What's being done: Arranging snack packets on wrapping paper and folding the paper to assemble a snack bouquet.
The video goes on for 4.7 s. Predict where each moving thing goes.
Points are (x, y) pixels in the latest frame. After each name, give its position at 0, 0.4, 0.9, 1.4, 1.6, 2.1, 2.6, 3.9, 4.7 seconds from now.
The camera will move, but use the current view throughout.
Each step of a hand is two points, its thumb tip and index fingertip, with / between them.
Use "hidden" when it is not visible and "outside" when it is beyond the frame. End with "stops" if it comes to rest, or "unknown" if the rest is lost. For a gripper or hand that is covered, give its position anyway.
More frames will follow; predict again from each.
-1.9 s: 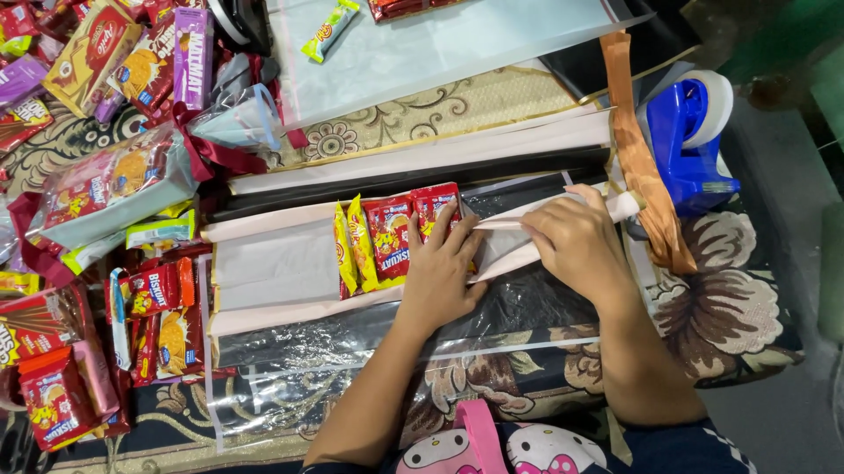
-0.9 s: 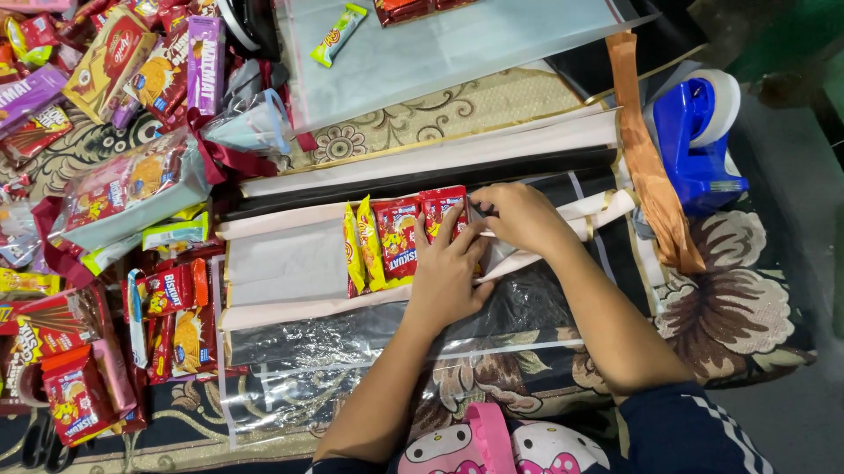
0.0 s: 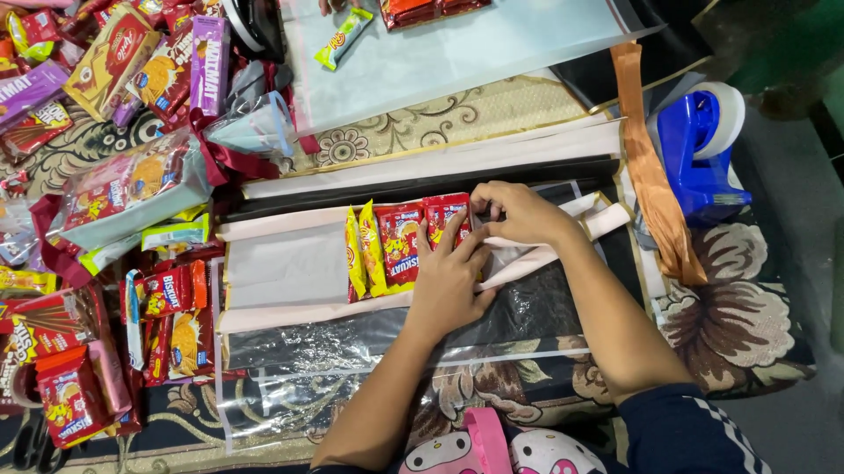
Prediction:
left hand: (493, 287)/(492, 250) (492, 287)/(491, 249) (493, 287)/(492, 250) (493, 288)/(491, 251) (493, 286)/(491, 251) (492, 288)/(492, 252) (493, 285)/(492, 248) (484, 254)/(486, 234) (483, 255)/(483, 234)
right hand: (483, 233)/(474, 213) (485, 229)/(475, 203) (477, 216)/(474, 212) (479, 218)/(474, 213) (477, 217)/(472, 211) (485, 217)/(477, 197) (513, 279)/(501, 259) (502, 245)/(507, 234) (502, 249)/(501, 229)

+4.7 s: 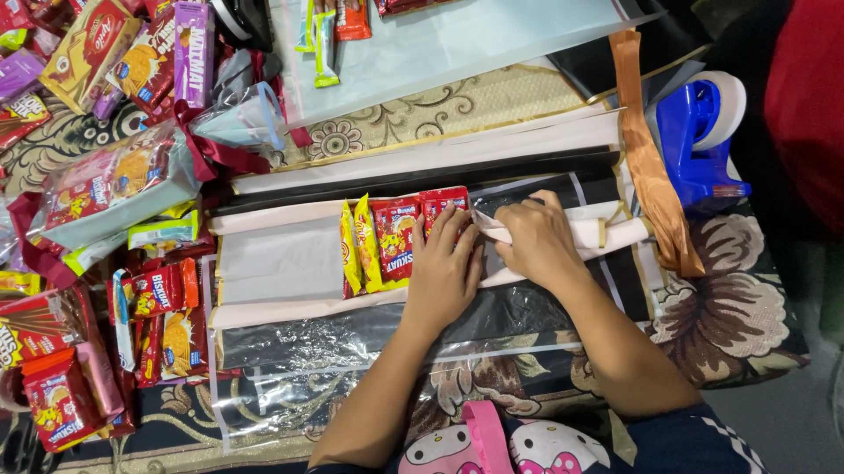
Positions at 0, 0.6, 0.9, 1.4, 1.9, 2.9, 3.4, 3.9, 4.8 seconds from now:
right hand: (499, 243)/(498, 223) (493, 245)/(494, 220) (501, 244)/(497, 220) (543, 239)/(528, 205) (499, 237)/(497, 228) (491, 230)/(481, 219) (484, 231)/(480, 229) (486, 225)/(478, 228) (494, 227)/(487, 233)

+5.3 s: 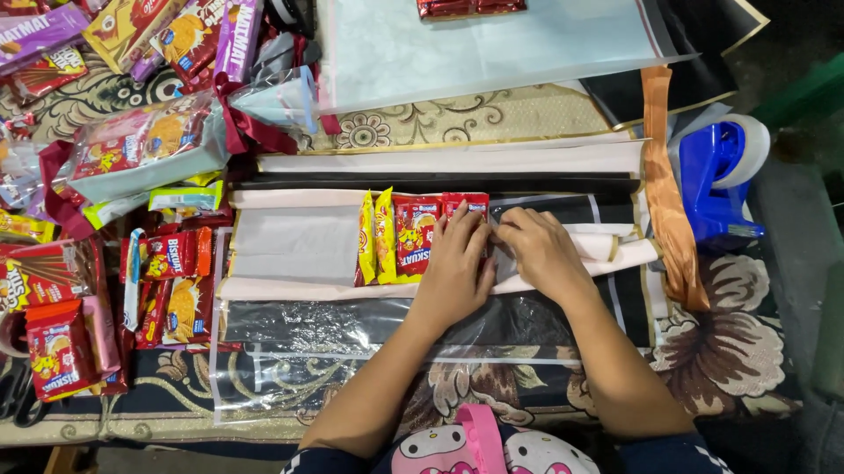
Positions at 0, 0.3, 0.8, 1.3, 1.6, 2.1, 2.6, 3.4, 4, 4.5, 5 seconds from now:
right hand: (510, 237)/(497, 240) (507, 238)/(495, 240) (509, 246)/(503, 229) (506, 249)/(500, 230) (506, 250)/(496, 234) (505, 247)/(498, 241) (508, 249)/(504, 236) (504, 255)/(504, 255) (532, 248)/(535, 244) (508, 293)/(501, 275) (508, 278)/(507, 278)

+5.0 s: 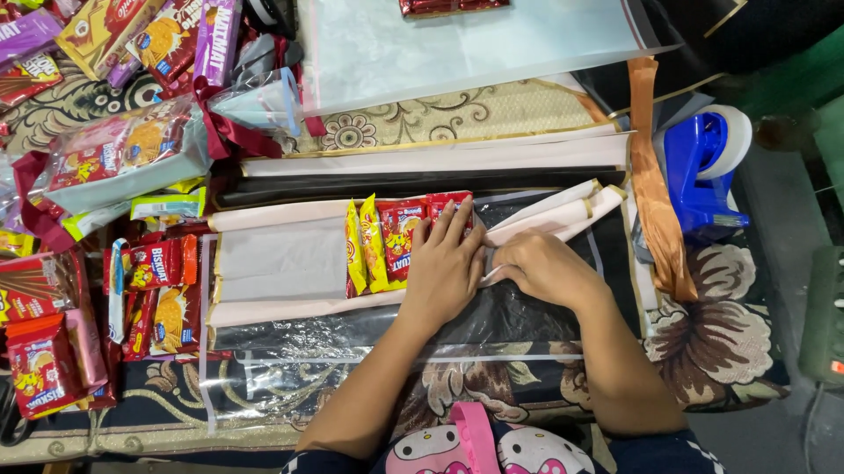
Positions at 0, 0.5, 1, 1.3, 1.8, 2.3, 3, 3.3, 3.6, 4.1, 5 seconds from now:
left hand: (483, 249)/(485, 230) (482, 257)/(485, 231) (482, 258)/(485, 230) (481, 259)/(484, 231) (480, 260)/(484, 234) (484, 258)/(485, 233) (482, 262)/(485, 232) (483, 261)/(485, 232) (470, 257)/(473, 214) (479, 278)/(480, 220) (475, 244)/(476, 211)
right hand: (499, 274)/(499, 274) (503, 268)/(494, 265) (502, 269)/(497, 262) (505, 258)/(495, 253) (498, 253)/(493, 247) (497, 252)/(492, 246) (487, 236)/(491, 241) (483, 238)/(485, 224) (484, 238)/(488, 235) (481, 236)/(485, 238) (481, 231)/(481, 232)

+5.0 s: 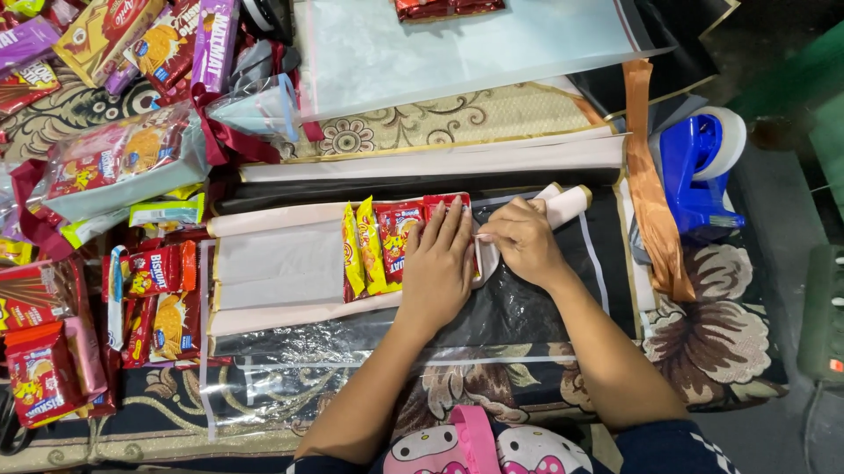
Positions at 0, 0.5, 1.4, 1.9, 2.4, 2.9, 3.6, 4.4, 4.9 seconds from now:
left hand: (472, 247)/(472, 213) (483, 241)/(479, 230) (478, 250)/(473, 235) (478, 251)/(472, 233) stops
right hand: (478, 233)/(478, 235) (481, 233)/(481, 236) (520, 228)/(529, 195) (574, 204)/(592, 178) (581, 164)/(606, 150) (521, 220)/(526, 224) (499, 246)/(502, 254) (511, 245)/(502, 247) (499, 245)/(493, 248)

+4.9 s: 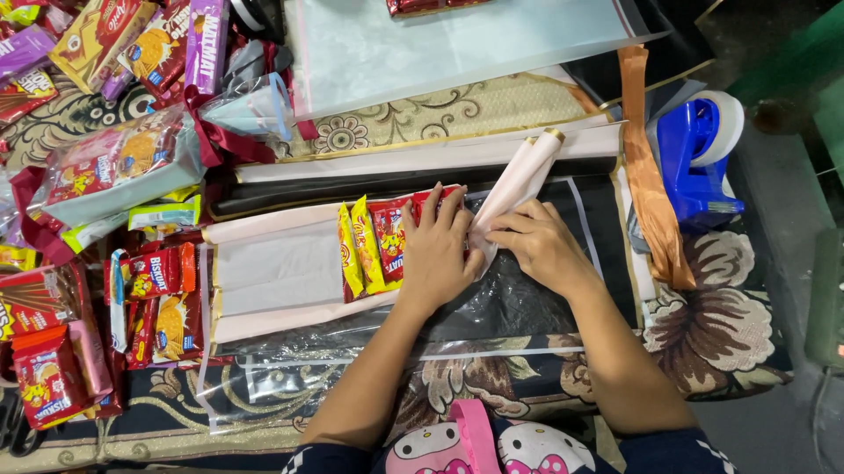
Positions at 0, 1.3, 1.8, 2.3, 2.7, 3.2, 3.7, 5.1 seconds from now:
left hand: (475, 247)/(469, 221) (476, 245)/(476, 224) (486, 254)/(474, 226) (489, 254)/(472, 224) (486, 251)/(472, 224) (486, 250)/(473, 225) (472, 280)/(476, 229) (472, 247)/(470, 230)
right hand: (495, 239)/(489, 241) (574, 178)/(604, 138) (593, 165)/(610, 141) (594, 163)/(615, 144) (576, 200)/(596, 156) (507, 247)/(499, 246) (486, 234)/(486, 233) (501, 231)/(509, 216)

